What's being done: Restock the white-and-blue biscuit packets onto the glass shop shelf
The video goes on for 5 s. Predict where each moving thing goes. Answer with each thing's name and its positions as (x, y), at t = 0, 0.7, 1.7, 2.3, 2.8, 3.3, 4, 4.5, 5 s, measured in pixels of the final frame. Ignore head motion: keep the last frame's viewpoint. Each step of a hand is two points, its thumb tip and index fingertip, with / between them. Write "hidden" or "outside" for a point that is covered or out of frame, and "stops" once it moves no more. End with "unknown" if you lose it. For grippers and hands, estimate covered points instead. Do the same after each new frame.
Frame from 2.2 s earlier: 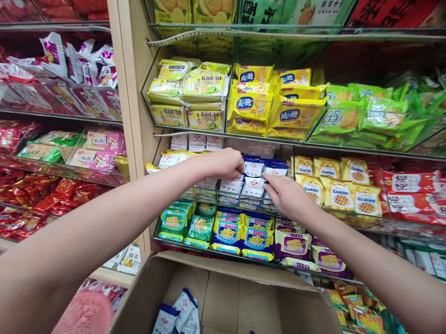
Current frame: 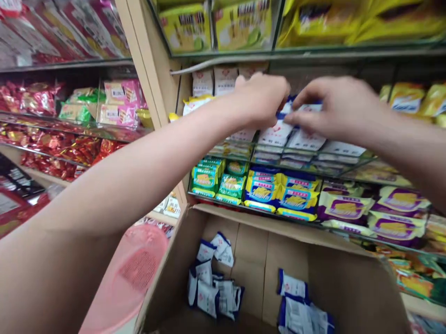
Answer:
white-and-blue biscuit packet: (286, 109) (300, 111) stops
small stack of white-and-blue biscuit packets: hidden hidden (277, 240) (322, 168) (391, 58) (357, 86) stops
white-and-blue biscuit packet: (272, 107) (272, 107) (272, 107) (272, 107) (272, 107) (272, 107) (267, 106) (273, 100) (280, 223)
left hand: (278, 117)/(278, 108) (263, 277)/(268, 278) (263, 227)/(265, 240) unknown

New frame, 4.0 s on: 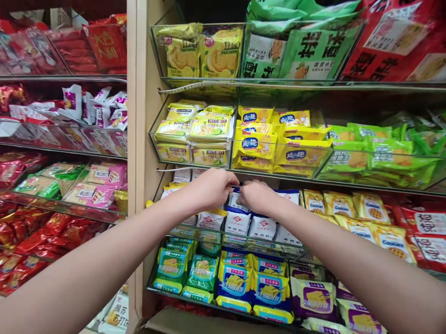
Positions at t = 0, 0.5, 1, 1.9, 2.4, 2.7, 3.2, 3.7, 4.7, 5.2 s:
white-and-blue biscuit packet: (237, 198) (240, 196) outside outside outside (248, 267) (242, 198) (240, 200) (238, 199) (243, 200)
left hand: (231, 187)/(239, 186) (229, 194)/(234, 178) outside/(263, 327) outside outside outside/(234, 317) (184, 310)/(193, 311) (183, 311)/(193, 311) (181, 315)/(190, 308) (182, 312)/(189, 306)

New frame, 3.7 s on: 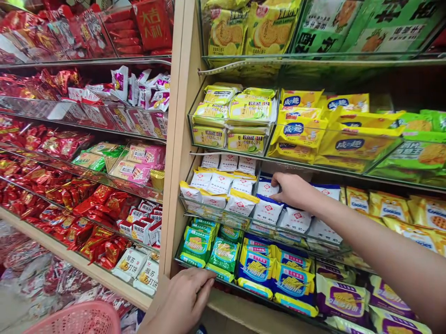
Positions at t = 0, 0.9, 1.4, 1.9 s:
right hand: (272, 195)/(273, 188) (268, 190)/(272, 187) (296, 191)/(295, 193) outside

